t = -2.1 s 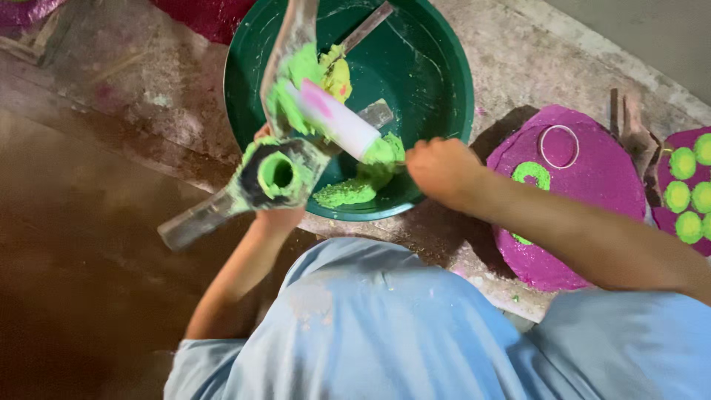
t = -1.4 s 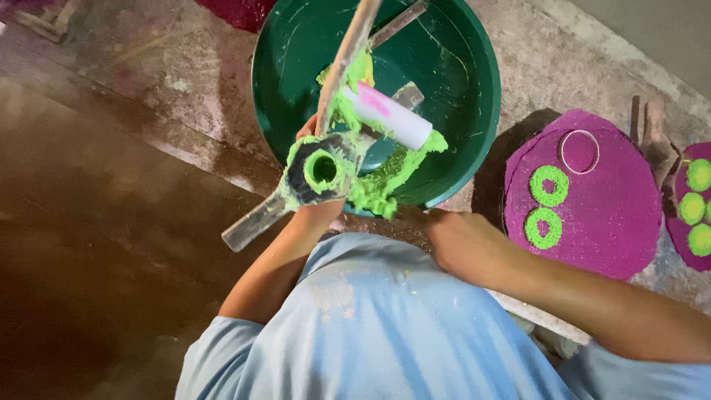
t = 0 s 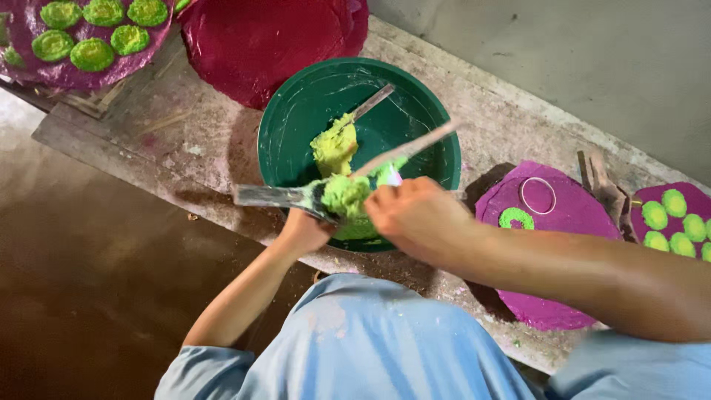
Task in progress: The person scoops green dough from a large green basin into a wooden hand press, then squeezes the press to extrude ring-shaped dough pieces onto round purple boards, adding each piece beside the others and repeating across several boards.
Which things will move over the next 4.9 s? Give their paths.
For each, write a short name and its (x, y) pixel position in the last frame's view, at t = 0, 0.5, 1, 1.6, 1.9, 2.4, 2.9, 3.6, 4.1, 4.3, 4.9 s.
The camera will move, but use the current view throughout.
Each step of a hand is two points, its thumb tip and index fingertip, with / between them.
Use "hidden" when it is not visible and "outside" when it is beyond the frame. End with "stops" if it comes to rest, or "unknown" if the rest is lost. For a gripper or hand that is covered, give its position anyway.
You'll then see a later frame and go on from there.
wooden press body with brass barrel: (324, 200) (328, 186) (332, 180) (308, 126) (318, 133) (323, 152) (332, 190) (295, 155) (312, 142) (324, 145) (394, 216)
wooden press plunger with white piston: (383, 162) (380, 148) (381, 134) (331, 53) (330, 49) (354, 74) (389, 150) (331, 97) (328, 62) (322, 59) (471, 165)
flat spatula for green dough: (364, 198) (362, 188) (364, 182) (362, 187) (362, 164) (380, 165) (364, 188) (377, 152) (377, 157) (364, 166) (391, 191)
left hand: (346, 214)/(345, 185) (348, 193)/(352, 160) (348, 191)/(351, 152) (330, 128)/(313, 102) (338, 129)/(322, 117) (313, 134)/(311, 108) (354, 197)/(354, 161) (325, 160)/(317, 128) (325, 145)/(284, 91) (333, 146)/(297, 98) (405, 239)/(415, 217)
right hand: (397, 219)/(391, 205) (388, 201)/(384, 189) (392, 204)/(387, 190) (391, 204)/(383, 181) (380, 197)/(378, 175) (418, 173)/(401, 169) (382, 204)/(379, 191) (419, 178)/(409, 158) (393, 187)/(381, 173) (380, 191)/(375, 176) (511, 210)/(505, 147)

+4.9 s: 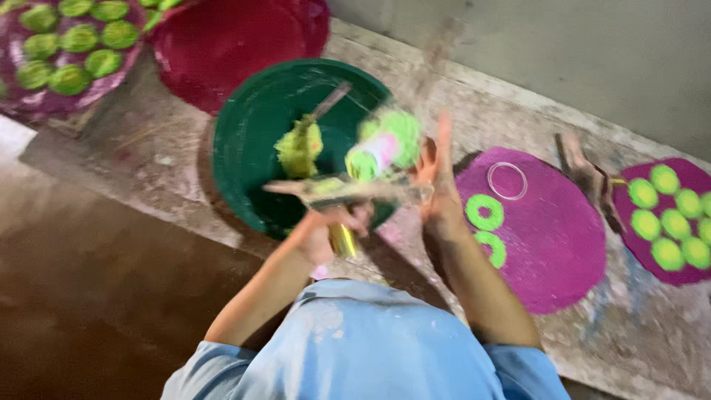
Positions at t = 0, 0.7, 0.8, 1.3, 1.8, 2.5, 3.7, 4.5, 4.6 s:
wooden press body with brass barrel: (344, 198) (501, 295) (520, 288) (635, 256) (638, 259) (618, 261) (569, 272) (541, 260) (544, 259)
wooden press plunger with white piston: (398, 136) (598, 334) (609, 331) (705, 304) (709, 307) (690, 304) (633, 273) (572, 254) (575, 254)
flat spatula for green dough: (348, 176) (375, 200) stops
round purple board: (528, 230) (528, 230) (528, 230) (511, 241) (510, 227) (493, 220) (553, 222) stops
left hand: (355, 219)/(367, 198) (516, 325)/(522, 308) (532, 326)/(539, 306) (499, 177)/(488, 168) (462, 256)/(446, 211) (433, 209)/(418, 187) (542, 204)/(568, 188) (508, 180)/(521, 183) (512, 175)/(526, 180)
right hand: (435, 176)/(435, 116) (580, 353)/(625, 325) (618, 363)/(675, 305) (639, 359)/(607, 287) (644, 354)/(600, 285) (626, 352)/(583, 286) (669, 316)/(600, 323) (605, 290)/(580, 317) (605, 289)/(582, 309)

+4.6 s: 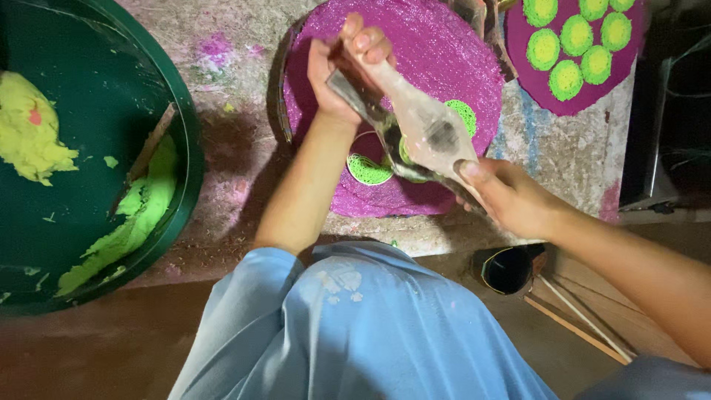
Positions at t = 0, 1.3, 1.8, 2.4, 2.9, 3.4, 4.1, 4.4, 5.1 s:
wooden press body with brass barrel: (398, 150) (495, 136) (379, 133) (338, 102) (321, 97) (350, 54) (460, 30) (397, 59) (350, 28)
wooden press plunger with white piston: (431, 131) (564, 139) (425, 104) (366, 78) (341, 74) (387, 34) (504, 25) (431, 32) (363, 1)
thin white guide ring: (370, 158) (350, 120) (334, 112) (334, 112) (334, 112) (334, 112) (342, 49) stops
left hand: (327, 36)/(346, 39) (355, 157)/(350, 70) (232, 9)/outside (219, 9)/(255, 26) outside/(227, 9) outside (346, 87)/outside outside outside
right hand: (467, 166)/(452, 189) (588, 197)/(496, 169) (462, 124)/(425, 152) (409, 91)/(417, 128) (382, 94)/(385, 117) (422, 63)/(421, 73) (538, 72)/(477, 90) (468, 60)/(442, 106) (401, 10)/(419, 36)

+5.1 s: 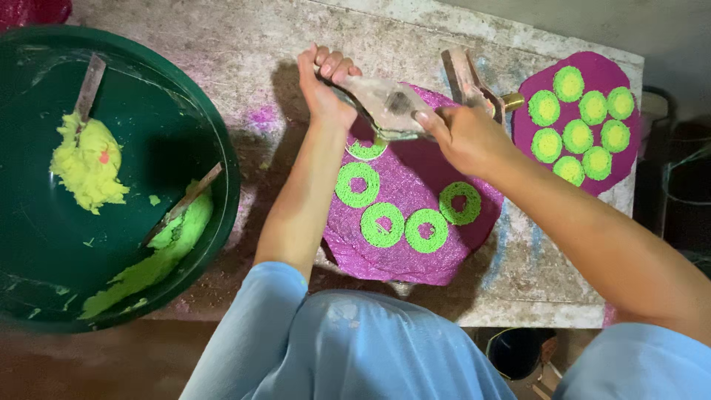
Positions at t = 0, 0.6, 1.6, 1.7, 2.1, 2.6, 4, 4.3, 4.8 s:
wooden press body with brass barrel: (378, 122) (383, 128) (473, 216) (416, 279) outside outside outside (37, 211) outside
wooden press plunger with white piston: (391, 104) (400, 110) (516, 213) (447, 270) outside outside outside (15, 98) outside
flat spatula for green dough: (183, 203) (183, 203) (183, 203) (183, 203) (183, 203) (183, 203) (39, 233) (7, 229) outside
thin white guide ring: (366, 139) (366, 139) (427, 178) (419, 158) stops
left hand: (308, 34)/(316, 58) (314, 30)/(323, 55) (439, 228)/(455, 156) (437, 287)/(444, 244) outside (35, 395)/(57, 371) outside (28, 183)/outside outside
right hand: (422, 115)/(436, 133) (432, 125)/(443, 135) (509, 260)/(494, 243) (469, 316)/(476, 287) outside/(411, 386) outside/(234, 386) (115, 236)/(92, 207) (93, 219)/(102, 204) (50, 244)/(5, 216)

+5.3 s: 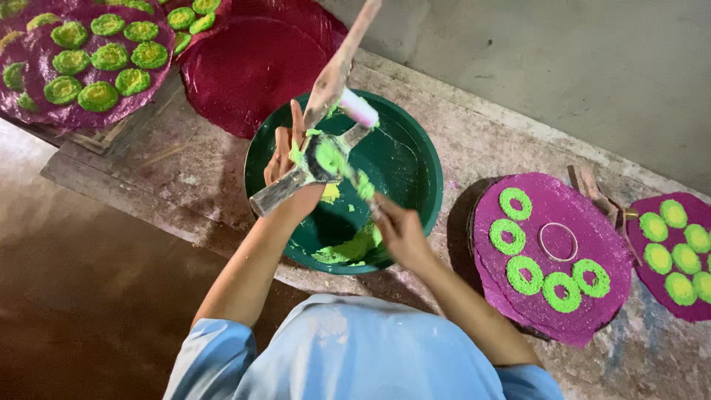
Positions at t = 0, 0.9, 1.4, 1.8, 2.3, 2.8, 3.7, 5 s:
wooden press body with brass barrel: (322, 158) (318, 181) (298, 175) (281, 161) (293, 159) (257, 167) (298, 136) (232, 164)
wooden press plunger with white piston: (331, 87) (353, 127) (339, 132) (307, 104) (305, 94) (325, 94) (318, 65) (257, 107)
flat spatula for green dough: (361, 186) (376, 178) (368, 179) (340, 179) (337, 196) (382, 121) (356, 152) (372, 191)
left hand: (327, 154)/(289, 106) (320, 172)/(309, 116) (319, 186)/(313, 161) (310, 167)/(299, 143) (309, 153)/(278, 125) (277, 196)/(286, 171) (325, 160)/(309, 115) (255, 159)/(255, 145)
right hand: (377, 216)/(374, 193) (420, 189)/(402, 181) (417, 204)/(386, 173) (387, 227)/(363, 184) (366, 227)/(354, 197) (426, 147)/(410, 122) (372, 173)/(368, 149) (421, 217)/(407, 194)

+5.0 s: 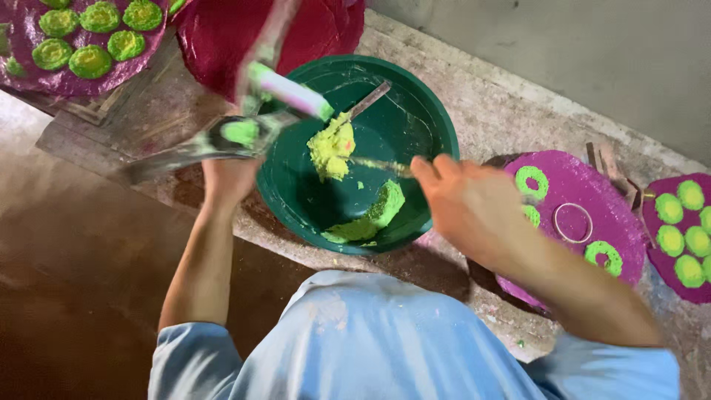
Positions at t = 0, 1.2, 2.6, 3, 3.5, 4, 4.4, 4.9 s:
wooden press body with brass barrel: (235, 136) (551, 319) (612, 268) (581, 238) (590, 222) (593, 241) (691, 266) outside
wooden press plunger with white piston: (261, 72) (634, 352) (659, 257) (606, 228) (619, 223) (622, 239) outside outside
flat spatula for green dough: (383, 167) (361, 190) stops
thin white guide ring: (573, 222) (573, 222) (573, 222) (573, 222) (573, 222) (573, 222) (576, 245) (610, 232)
left hand: (260, 131)/(259, 115) (574, 345)/(588, 326) (583, 177)/(604, 184) (534, 160)/(548, 164) (557, 146)/(571, 157) (560, 174)/(583, 177) (550, 269)/(563, 219) (571, 254)/(593, 205)
right hand: (437, 196)/(423, 171) (618, 362)/(641, 330) (681, 291)/(626, 305) (640, 255)/(618, 295) (642, 246)/(623, 270) (652, 266)/(631, 289) outside/(682, 299) outside/(686, 328)

